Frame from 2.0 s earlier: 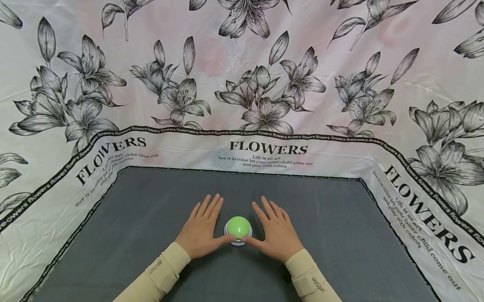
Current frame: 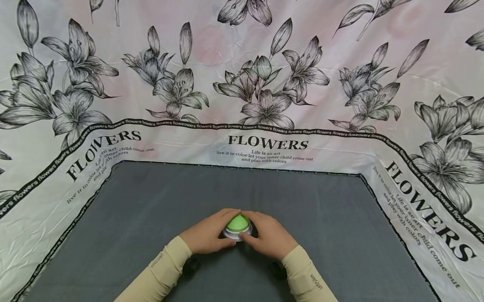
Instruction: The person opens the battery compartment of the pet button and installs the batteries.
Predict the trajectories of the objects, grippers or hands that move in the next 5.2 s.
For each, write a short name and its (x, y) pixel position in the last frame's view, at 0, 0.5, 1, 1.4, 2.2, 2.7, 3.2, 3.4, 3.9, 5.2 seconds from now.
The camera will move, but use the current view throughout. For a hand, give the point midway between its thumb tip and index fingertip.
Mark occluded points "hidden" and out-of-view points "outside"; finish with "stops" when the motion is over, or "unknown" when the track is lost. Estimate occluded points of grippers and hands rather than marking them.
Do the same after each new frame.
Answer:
white battery cover: hidden hidden (236, 228) (235, 229) (231, 230) (231, 230) (231, 229) (230, 229) (229, 229) (279, 226)
left hand: (243, 224) (244, 213) (242, 219) stops
right hand: (243, 222) (244, 217) (245, 219) (244, 220) (239, 232) (239, 233) (241, 231) (242, 231) (242, 232) (288, 231)

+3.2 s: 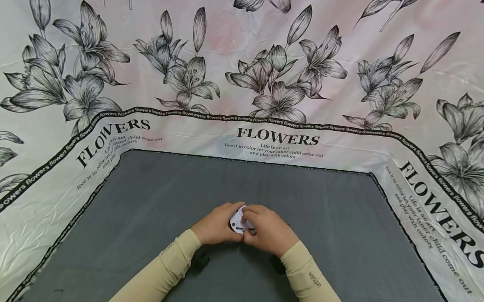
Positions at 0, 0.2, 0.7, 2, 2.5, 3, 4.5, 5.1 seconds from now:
white battery cover: (240, 224) (240, 224) (239, 223) (290, 223) (315, 233) (311, 231) stops
orange and black battery: hidden hidden hidden (282, 225) (282, 225) (282, 225) (243, 221) (245, 222)
right hand: (249, 225) (250, 226) (250, 227) (296, 227) (317, 235) (301, 228) (251, 221) (257, 220)

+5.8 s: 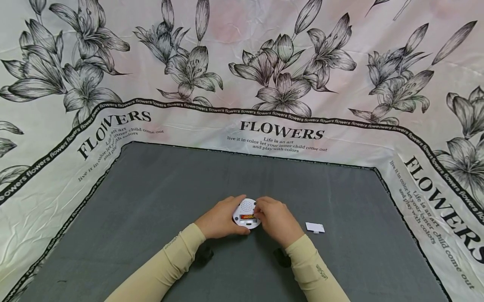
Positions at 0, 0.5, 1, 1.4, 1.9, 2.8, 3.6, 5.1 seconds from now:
orange and black battery: (287, 229) (287, 229) (287, 229) (287, 229) (279, 224) (241, 218) (245, 217) (246, 216)
right hand: (260, 213) (257, 214) (274, 217) (290, 227) (283, 224) (245, 219) (247, 218) (251, 212)

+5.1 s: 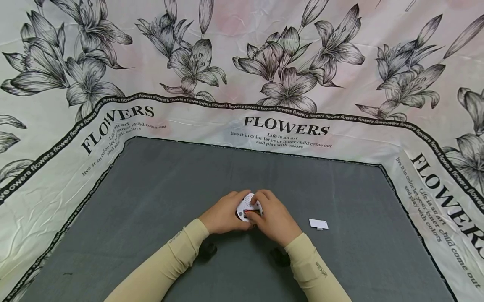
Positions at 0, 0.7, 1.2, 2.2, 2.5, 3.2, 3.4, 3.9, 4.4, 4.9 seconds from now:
white battery cover: (318, 224) (318, 224) (321, 224) (274, 208) (255, 213) (249, 214) stops
right hand: (254, 209) (304, 219) (322, 229) (280, 214) (263, 217) (257, 219) stops

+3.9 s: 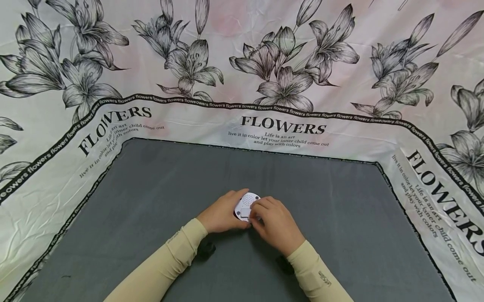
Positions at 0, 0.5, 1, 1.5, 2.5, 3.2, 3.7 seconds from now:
right hand: (255, 218) (255, 216) (257, 216) (256, 214) (259, 201) (260, 205) (259, 218)

